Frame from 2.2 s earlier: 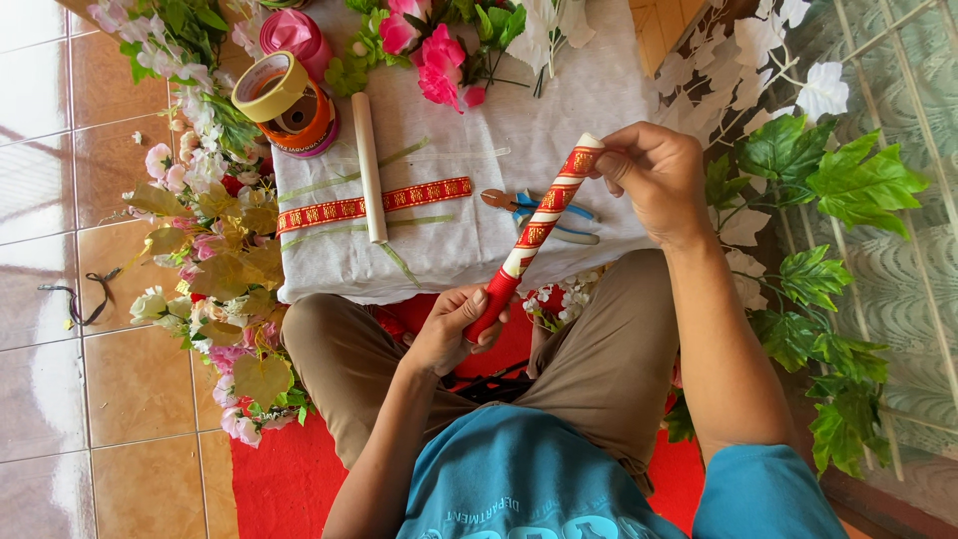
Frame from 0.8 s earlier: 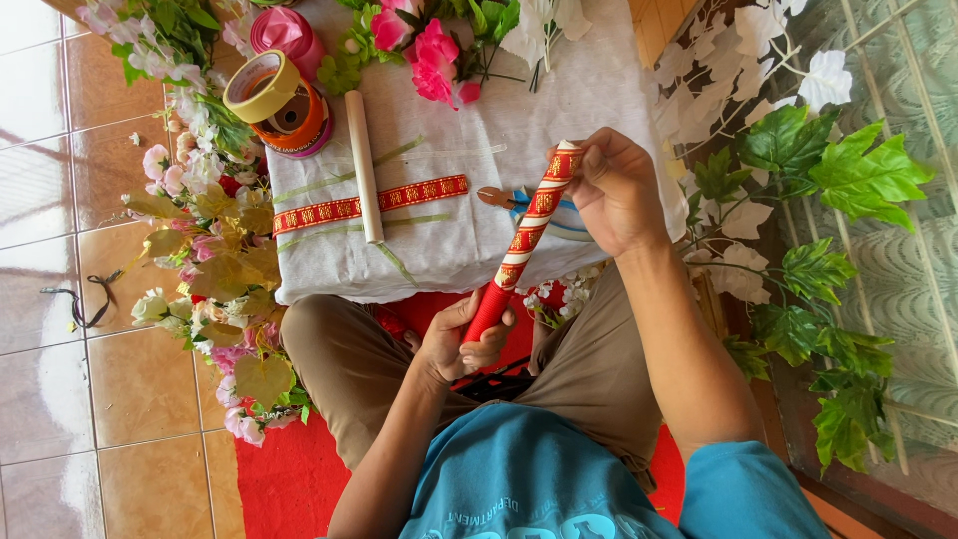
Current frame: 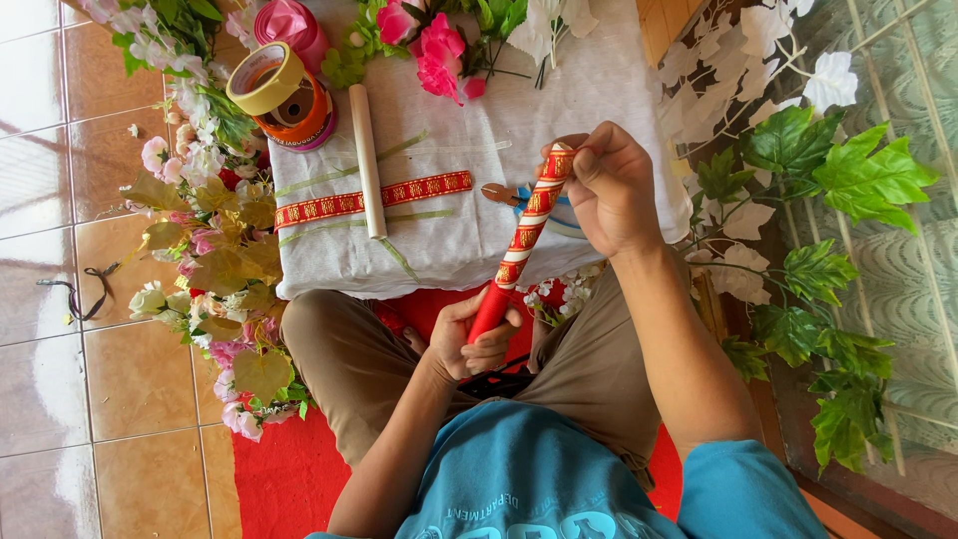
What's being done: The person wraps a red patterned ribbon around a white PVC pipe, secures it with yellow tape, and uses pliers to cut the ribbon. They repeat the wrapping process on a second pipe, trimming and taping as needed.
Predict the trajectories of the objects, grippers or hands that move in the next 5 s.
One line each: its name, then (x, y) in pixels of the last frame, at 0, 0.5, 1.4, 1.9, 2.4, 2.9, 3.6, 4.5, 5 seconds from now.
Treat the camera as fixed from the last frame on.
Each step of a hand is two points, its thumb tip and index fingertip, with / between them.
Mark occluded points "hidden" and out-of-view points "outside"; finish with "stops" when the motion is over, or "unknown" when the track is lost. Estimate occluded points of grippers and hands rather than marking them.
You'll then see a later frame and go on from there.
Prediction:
white PVC pipe with red end: (522, 243) (546, 234) (517, 283) (495, 299) (487, 291) (464, 267) (443, 253) (489, 235) (486, 220)
red and gold patterned ribbon: (531, 219) (554, 202) (517, 248) (505, 250) (484, 239) (442, 232) (411, 225) (469, 212) (498, 224)
left hand: (482, 291)/(520, 319) (493, 277)/(536, 285) (506, 213)/(533, 205) (499, 213)/(527, 237) (466, 209)/(508, 212) (400, 202)/(444, 183) (375, 213)/(403, 185) (458, 235)/(460, 211) (447, 241)/(431, 217)
right hand: (579, 154)/(588, 156) (575, 132)/(591, 141) (506, 196)/(522, 197) (490, 195)/(508, 201) (509, 194)/(523, 198) (503, 280)/(472, 285) (462, 312)/(476, 268) (522, 268)/(500, 260) (516, 263)/(521, 227)

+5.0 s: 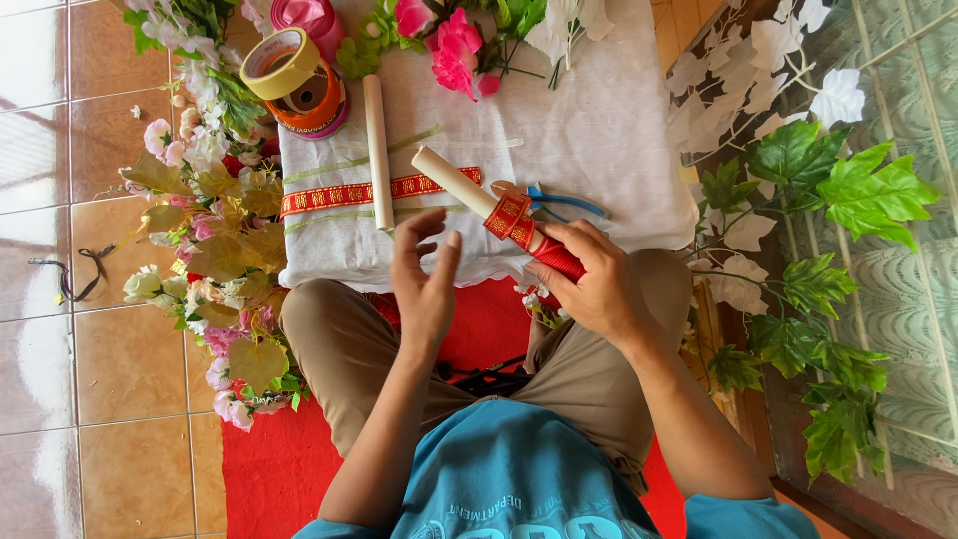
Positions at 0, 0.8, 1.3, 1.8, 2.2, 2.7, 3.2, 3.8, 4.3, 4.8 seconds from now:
white PVC pipe with red end: (498, 214) (502, 224) (487, 228) (477, 232) (472, 241) (471, 243) (472, 242) (473, 241) (482, 236) (499, 240)
red and gold patterned ribbon: (510, 219) (435, 255) (511, 242) (498, 251) (504, 261) (499, 263) (491, 260) (495, 255) (503, 253) (510, 262)
left hand: (458, 233)/(443, 208) (354, 271)/(383, 249) (505, 281)/(499, 257) (504, 265)/(510, 254) (518, 278)/(515, 253) (514, 276)/(512, 264) (510, 268)/(507, 257) (505, 269)/(507, 253) (524, 277)/(522, 259) (478, 254)/(479, 239)
right hand: (526, 258)/(534, 223) (538, 273)/(545, 246) (524, 271)/(541, 237) (516, 282)/(531, 262) (529, 262)/(530, 260) (527, 269)/(528, 268) (518, 277)/(514, 261) (509, 284)/(515, 254) (514, 284)/(517, 257) (531, 278)/(510, 271)

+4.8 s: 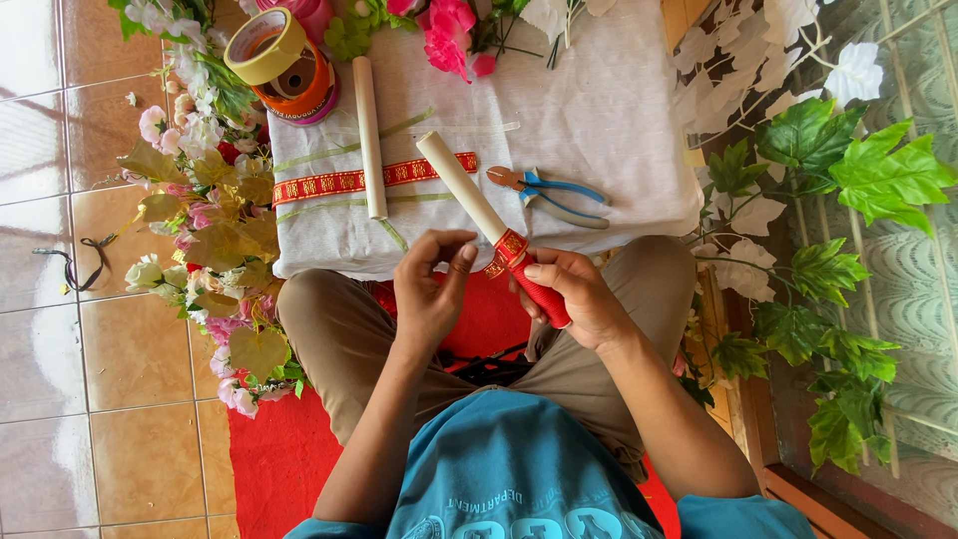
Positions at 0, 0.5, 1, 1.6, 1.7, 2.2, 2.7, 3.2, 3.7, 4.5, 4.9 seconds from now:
white PVC pipe with red end: (494, 231) (481, 256) (475, 263) (479, 260) (483, 256) (498, 234) (504, 222) (498, 223) (487, 237) (520, 226) (520, 237)
red and gold patterned ribbon: (506, 253) (509, 274) (502, 266) (507, 273) (509, 276) (487, 256) (491, 253) (490, 264) (449, 300) (436, 276) (452, 253)
left hand: (472, 245)/(473, 230) (514, 265)/(527, 257) (499, 241)/(511, 240) (498, 245)/(508, 246) (497, 248)/(507, 245) (490, 258)/(492, 261) (486, 262)/(490, 267) (491, 274)/(493, 288) (477, 252)/(481, 276) (416, 280)/(405, 308) (435, 272)/(438, 252)
right hand: (527, 270)/(506, 263) (532, 294)/(510, 298) (526, 297)/(503, 303) (533, 294)/(497, 295) (534, 291)/(499, 292) (541, 270)/(506, 272) (540, 260)/(516, 252) (533, 257)/(522, 220) (527, 271)/(511, 238) (563, 246)/(524, 247) (553, 258)/(513, 278)

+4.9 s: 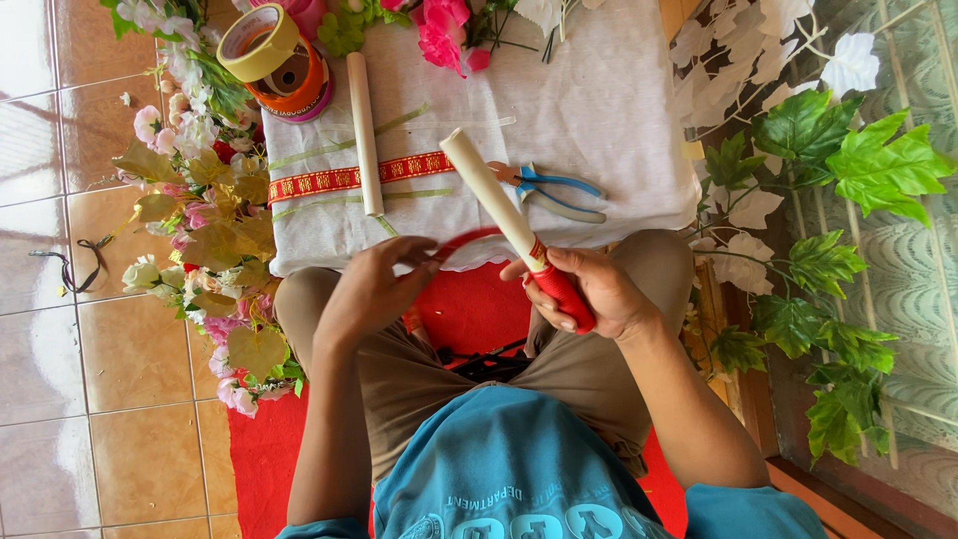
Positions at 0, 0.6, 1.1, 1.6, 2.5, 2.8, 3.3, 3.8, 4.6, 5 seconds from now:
white PVC pipe with red end: (518, 232) (487, 278) (486, 276) (489, 246) (499, 272) (502, 271) (491, 268) (490, 282) (481, 270) (480, 266)
red and gold patterned ribbon: (449, 249) (518, 284) (507, 277) (469, 281) (480, 250) (475, 227) (490, 240) (490, 271) (493, 273) (491, 265)
left hand: (432, 268)/(436, 248) (524, 273)/(537, 274) (502, 280)/(506, 280) (473, 285)/(472, 295) (468, 227)/(472, 217) (467, 244)/(475, 210) (475, 263)/(464, 206) (477, 241)/(494, 239) (462, 252)/(480, 253) (459, 249)/(473, 250)
right hand: (551, 252)/(511, 273) (532, 284)/(509, 326) (525, 295)/(504, 328) (521, 269)/(495, 271) (500, 299)/(488, 270) (507, 293)/(489, 265) (525, 286)/(490, 271) (525, 302)/(492, 298) (519, 302)/(502, 268) (518, 293)/(511, 254)

